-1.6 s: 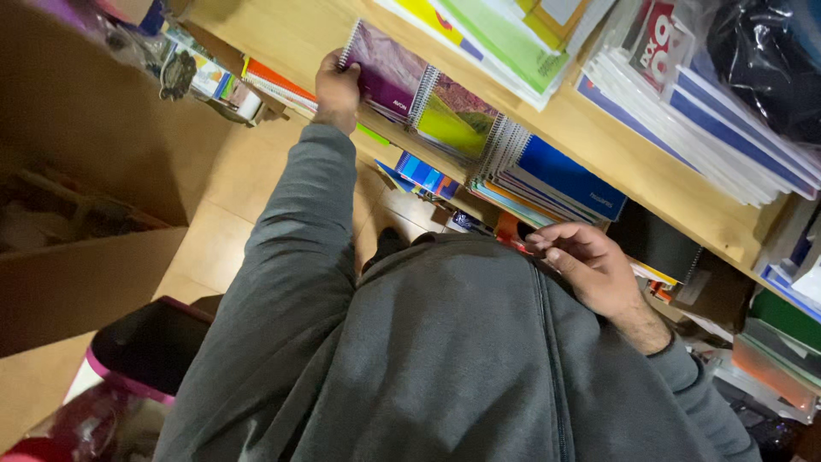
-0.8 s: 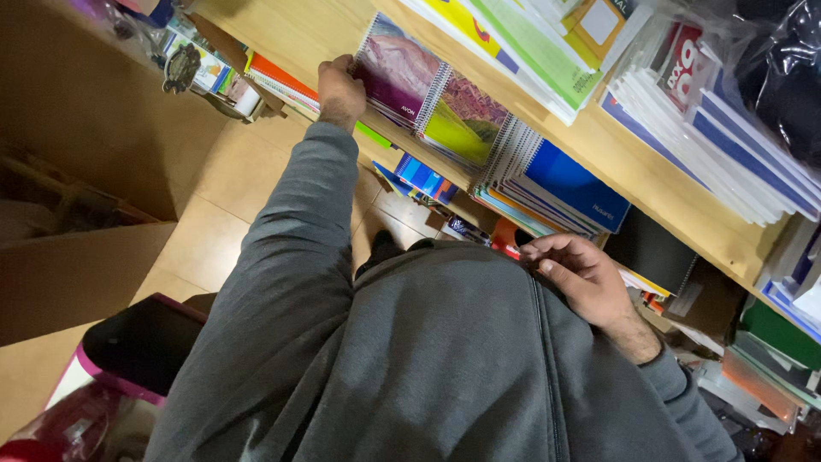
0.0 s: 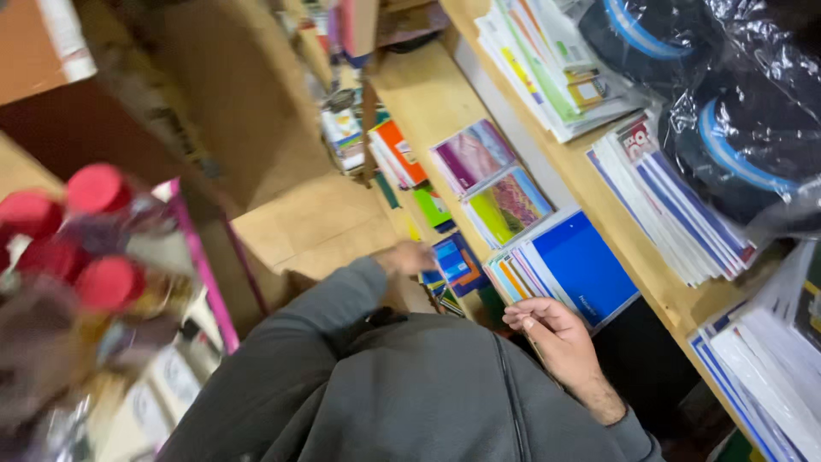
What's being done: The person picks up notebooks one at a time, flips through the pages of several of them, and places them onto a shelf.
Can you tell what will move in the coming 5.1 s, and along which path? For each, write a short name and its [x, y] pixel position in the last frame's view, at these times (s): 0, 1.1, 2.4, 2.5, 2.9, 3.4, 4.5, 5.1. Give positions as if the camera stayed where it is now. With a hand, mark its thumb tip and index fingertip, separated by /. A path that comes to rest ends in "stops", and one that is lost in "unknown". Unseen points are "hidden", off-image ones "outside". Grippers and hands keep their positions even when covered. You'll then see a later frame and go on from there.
left hand: [441, 263]/[436, 258] outside outside outside outside outside outside outside
right hand: [524, 317]/[514, 310] outside outside outside outside outside outside outside

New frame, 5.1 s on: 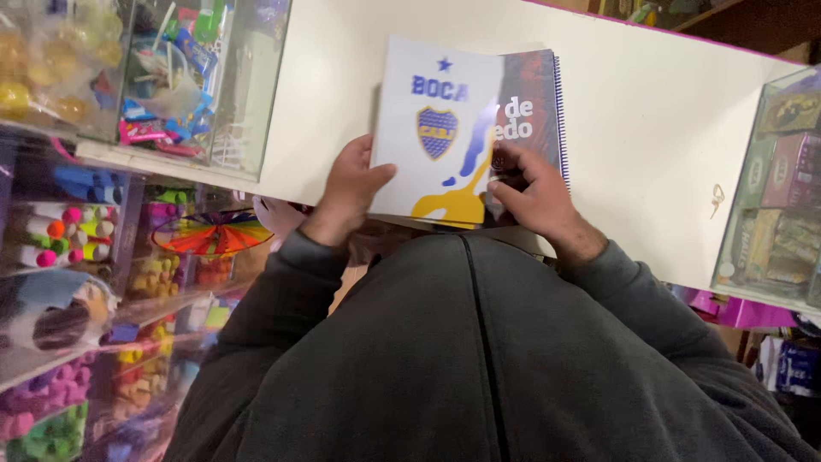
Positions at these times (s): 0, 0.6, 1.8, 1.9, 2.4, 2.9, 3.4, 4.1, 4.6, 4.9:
white Boca notebooks: [436, 131] [344, 103] [347, 104] [347, 104] [347, 104] [347, 104] hidden hidden hidden hidden
dark Soy de Boedo spiral notebook: [523, 118] [492, 137] [506, 143] [520, 144] [581, 275] outside outside outside outside outside
left hand: [403, 166]/[385, 136] [320, 141]/[302, 122] [459, 188]/[448, 158] [466, 195]/[455, 164] [511, 283]/[522, 256] outside outside outside outside outside
right hand: [492, 187]/[499, 143] [527, 200]/[562, 149] [568, 211]/[583, 162] [594, 215]/[595, 166] [619, 353]/[622, 337] outside outside outside outside outside

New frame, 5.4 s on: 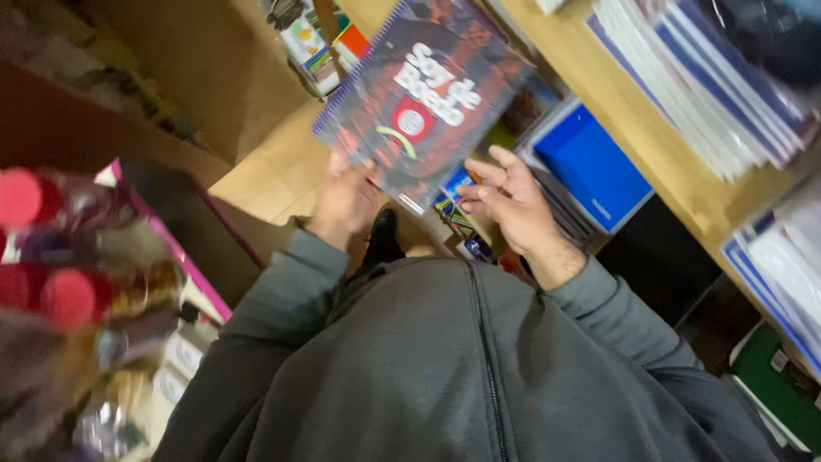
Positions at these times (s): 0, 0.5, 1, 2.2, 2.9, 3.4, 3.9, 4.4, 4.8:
dark Soy de Boedo spiral notebook: [423, 103] outside outside outside outside outside hidden hidden hidden
left hand: [376, 156]/[367, 136] [329, 1]/outside outside [367, 18]/[362, 8] [380, 327]/[381, 295] outside outside outside outside
right hand: [482, 190]/[493, 152] [428, 118]/[421, 101] [429, 111]/[420, 92] [448, 138]/[439, 114] [439, 277]/[453, 293] outside outside outside outside

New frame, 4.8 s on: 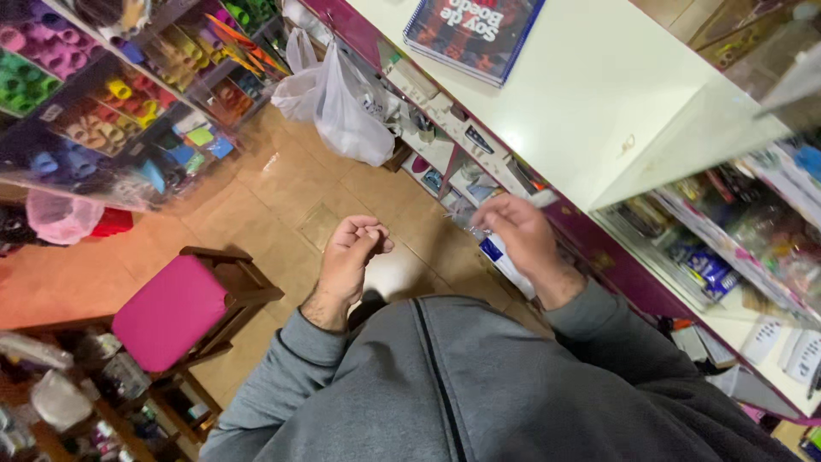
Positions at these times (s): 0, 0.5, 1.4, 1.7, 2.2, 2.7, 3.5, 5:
dark Soy de Boedo spiral notebook: [472, 28] [472, 28] [523, 7] [531, 1] outside [492, 17] outside [498, 82]
left hand: [374, 234]/[373, 222] [356, 93]/[366, 67] [451, 22]/outside outside outside [441, 26]/outside outside [429, 47]/[452, 40]
right hand: [484, 213]/[479, 207] [490, 69]/[515, 64] [554, 39]/[575, 33] outside [526, 26]/[551, 26] [490, 51]/[520, 54] outside [476, 110]/[491, 112]

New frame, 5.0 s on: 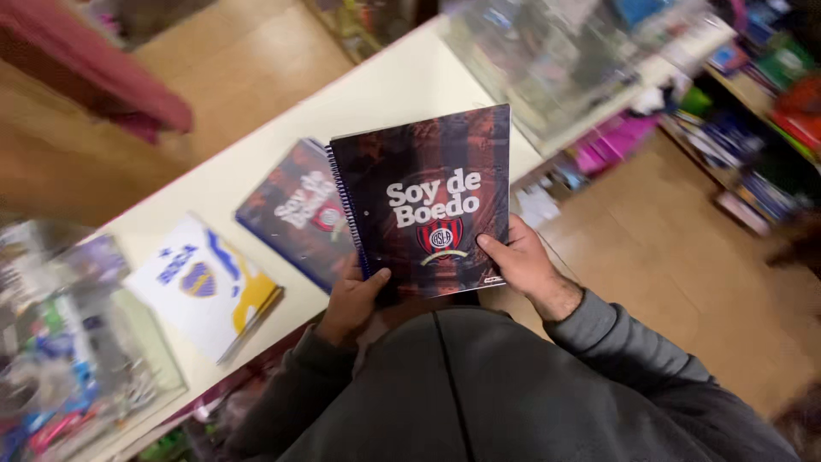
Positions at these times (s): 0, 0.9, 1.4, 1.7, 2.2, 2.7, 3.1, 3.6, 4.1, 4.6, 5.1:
dark Soy de Boedo spiral notebook: [426, 205] outside outside outside outside outside outside outside outside outside outside
left hand: [389, 269]/[385, 243] [787, 343]/[800, 329] outside outside outside outside outside outside outside outside outside
right hand: [480, 236]/[484, 222] outside outside outside outside outside outside outside outside outside outside

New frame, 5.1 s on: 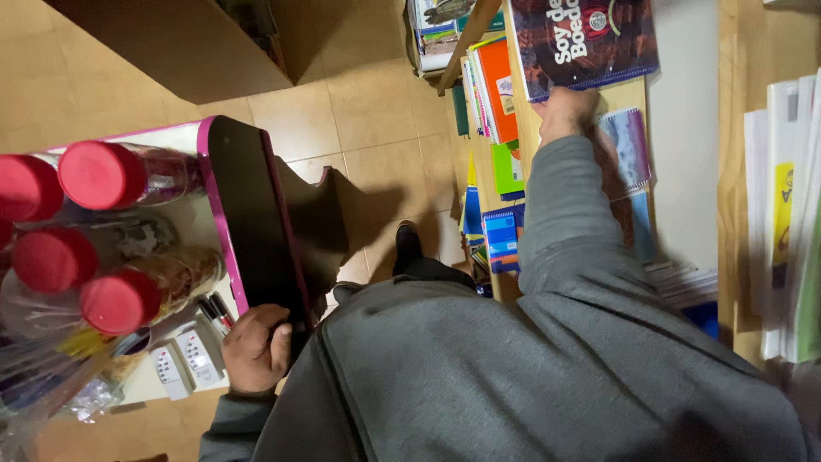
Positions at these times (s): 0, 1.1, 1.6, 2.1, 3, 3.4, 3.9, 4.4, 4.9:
dark Soy de Boedo spiral notebook: [584, 32] [389, 459] hidden hidden hidden hidden hidden hidden hidden
left hand: [283, 323]/[284, 314] outside outside outside outside outside outside outside outside
right hand: [580, 95]/[576, 86] outside outside outside outside outside outside outside outside

